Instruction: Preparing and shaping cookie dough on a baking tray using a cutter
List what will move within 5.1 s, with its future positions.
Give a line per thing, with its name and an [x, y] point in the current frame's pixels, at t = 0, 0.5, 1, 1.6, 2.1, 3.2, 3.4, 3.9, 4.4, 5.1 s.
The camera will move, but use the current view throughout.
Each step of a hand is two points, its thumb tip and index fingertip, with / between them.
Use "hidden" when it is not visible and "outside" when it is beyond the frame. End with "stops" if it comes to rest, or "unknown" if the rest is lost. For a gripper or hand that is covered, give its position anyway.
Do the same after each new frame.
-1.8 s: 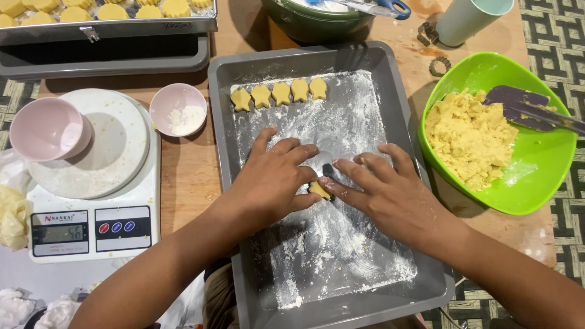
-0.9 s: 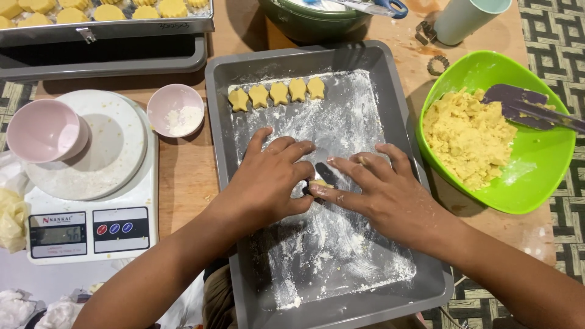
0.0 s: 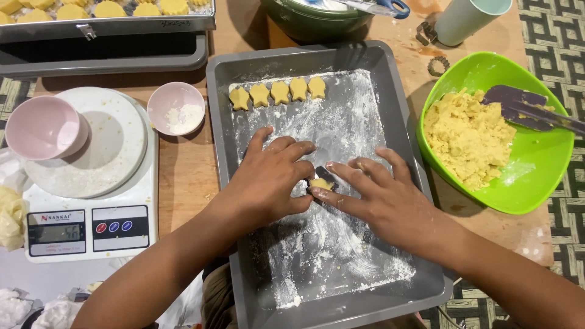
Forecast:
right hand: [377, 198]/[322, 194] [379, 192]/[330, 193] [365, 197]/[334, 196] [381, 219]/[334, 195] [448, 197]/[436, 191] [323, 214]/[316, 184] [320, 215]/[314, 184] stops

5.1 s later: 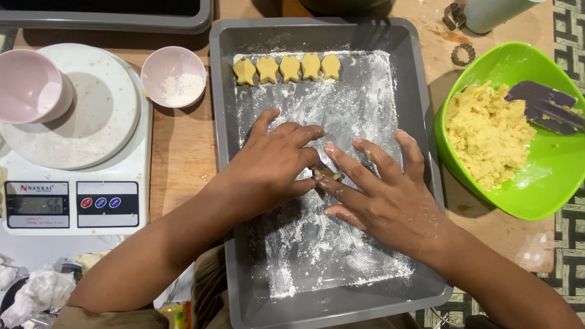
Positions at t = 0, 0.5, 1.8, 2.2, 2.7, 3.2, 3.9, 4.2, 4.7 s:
small metal fish-shaped cookie cutter: [324, 176] [324, 182] [328, 178] [320, 179] [336, 240] [350, 150] [331, 153] [331, 154] [331, 159]
fish-shaped piece of yellow dough: [325, 175] [325, 175] [325, 175] [330, 202] [337, 239] [347, 147] [329, 148] [327, 150] [327, 154]
left hand: [321, 184]/[311, 168] [324, 184]/[315, 173] [315, 185]/[319, 162] [303, 151]/[316, 145] [302, 152]/[316, 146] [307, 147]/[329, 122] [336, 174]/[338, 128] [337, 173]/[337, 127] [332, 170]/[339, 135]
right hand: [322, 208]/[324, 177] [329, 212]/[321, 169] [347, 180]/[346, 158] [330, 191]/[320, 169] [340, 253]/[325, 231] [368, 145]/[339, 125] [349, 129]/[327, 100] [344, 135]/[332, 99] [335, 160]/[329, 101]

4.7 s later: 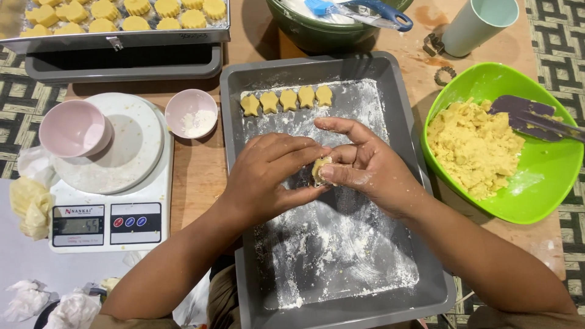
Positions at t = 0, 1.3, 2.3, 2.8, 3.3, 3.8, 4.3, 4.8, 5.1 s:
small metal fish-shaped cookie cutter: [322, 172] [322, 177] [306, 158] [306, 157] [311, 160] [320, 174] [323, 183] stops
fish-shaped piece of yellow dough: [321, 169] [321, 177] [305, 156] [305, 155] [311, 158] [321, 171] [324, 179] [328, 184] [328, 183]
left hand: [325, 182]/[327, 151] [325, 187]/[326, 156] [319, 177]/[310, 132] [321, 177]/[308, 133] [323, 180]/[316, 137] [326, 193]/[327, 152] [329, 206]/[335, 161] [329, 203]/[338, 167] [330, 194]/[339, 166]
right hand: [324, 172]/[318, 124] [324, 163]/[317, 122] [348, 159]/[327, 139] [346, 161]/[336, 155] [475, 137]/[485, 135] [346, 151]/[334, 131] [326, 184]/[318, 127] [326, 196]/[315, 126] [323, 195]/[310, 127]

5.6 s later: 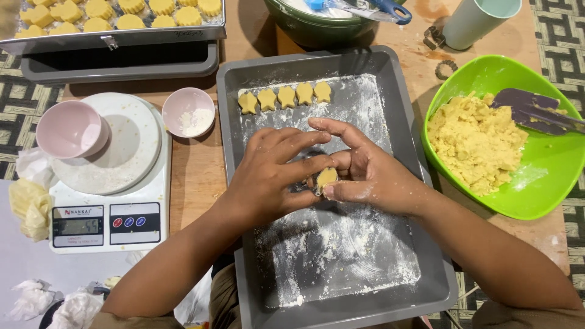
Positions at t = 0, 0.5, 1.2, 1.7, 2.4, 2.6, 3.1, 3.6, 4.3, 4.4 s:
right hand: [325, 189]/[309, 123] [322, 193]/[309, 123] [322, 186]/[318, 116] [322, 193]/[318, 115] [331, 172]/[322, 111] [335, 161]/[320, 110] [341, 158]/[319, 111] [344, 151]/[321, 112] [345, 163]/[318, 113] [346, 166]/[318, 112]

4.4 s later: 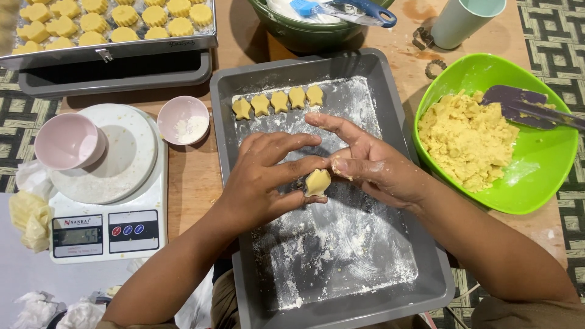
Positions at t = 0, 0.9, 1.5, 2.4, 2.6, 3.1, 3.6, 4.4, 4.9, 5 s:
small metal fish-shaped cookie cutter: [312, 185] [311, 187] [315, 188] [315, 189] [314, 189] [317, 187] [315, 179] [312, 174] [288, 150] [287, 151]
fish-shaped piece of yellow dough: [317, 182] [317, 183] [320, 185] [321, 186] [322, 186] [327, 188] [323, 176] [323, 170] [322, 181] [317, 186]
left hand: [323, 201]/[326, 161] [325, 208]/[325, 151] [326, 193]/[330, 166] [324, 192]/[331, 166] [323, 193]/[330, 165] [317, 189]/[327, 166] [311, 166]/[314, 163] [302, 167]/[309, 155] [293, 163]/[289, 133] [298, 166]/[288, 132]
right hand: [335, 167]/[308, 116] [326, 193]/[303, 128] [326, 190]/[302, 130] [336, 191]/[299, 131] [339, 195]/[298, 133] [332, 184]/[295, 138] [323, 155]/[301, 143] [324, 163]/[302, 146] [315, 191]/[299, 171] [313, 193]/[301, 172]

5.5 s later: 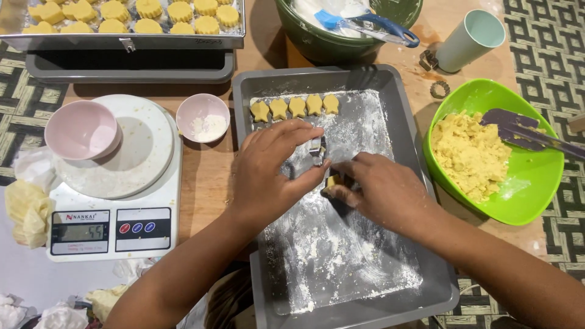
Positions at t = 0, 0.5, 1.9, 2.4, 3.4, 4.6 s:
fish-shaped piece of yellow dough: [334, 183] [333, 202] [347, 103] stops
right hand: [330, 191]/[336, 170] [334, 215]/[328, 198] [351, 107]/[340, 93] [361, 96]/[347, 86] [345, 114]/[349, 92] [388, 232]/[356, 209]

